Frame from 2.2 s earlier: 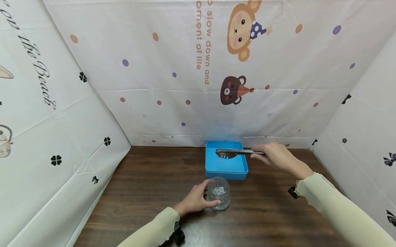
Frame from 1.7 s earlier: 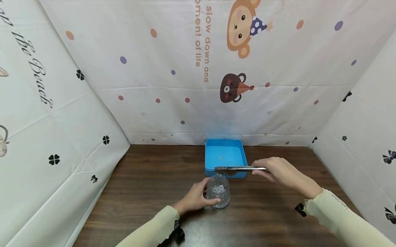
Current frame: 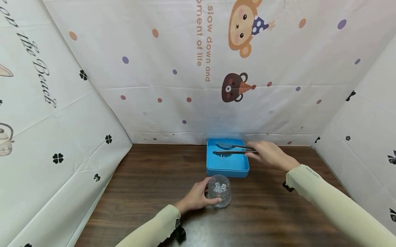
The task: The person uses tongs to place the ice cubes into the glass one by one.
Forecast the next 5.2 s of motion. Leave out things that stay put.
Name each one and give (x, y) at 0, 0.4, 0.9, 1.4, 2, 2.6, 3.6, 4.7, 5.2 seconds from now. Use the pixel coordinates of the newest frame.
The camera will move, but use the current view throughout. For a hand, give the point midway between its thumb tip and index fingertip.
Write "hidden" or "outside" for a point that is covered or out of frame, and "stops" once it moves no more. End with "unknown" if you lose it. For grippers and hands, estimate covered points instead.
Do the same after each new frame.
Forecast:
metal tongs: (237, 150) (236, 147) (236, 149) (235, 151) (236, 152) (236, 152) (239, 146) (238, 172) (239, 175)
clear ice cube: (222, 157) (222, 157) (222, 157) (222, 157) (222, 156) (222, 156) (223, 149) (220, 176) (220, 179)
right hand: (248, 152) (246, 148) (245, 151) (244, 153) (246, 156) (246, 156) (254, 151) (256, 178) (257, 182)

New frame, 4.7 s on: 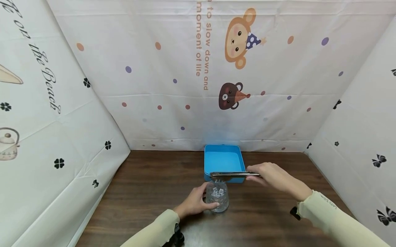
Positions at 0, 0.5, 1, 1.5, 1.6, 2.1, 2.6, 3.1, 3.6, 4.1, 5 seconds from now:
metal tongs: (235, 175) (236, 178) (236, 179) (237, 179) (241, 175) (262, 161) (280, 165) (287, 169) stops
clear ice cube: (217, 180) (217, 183) (218, 190) hidden hidden hidden hidden hidden hidden hidden hidden
right hand: (252, 181) (253, 184) (251, 185) (250, 185) (252, 182) (273, 171) (293, 176) (300, 179) (299, 180) (299, 185) (297, 181)

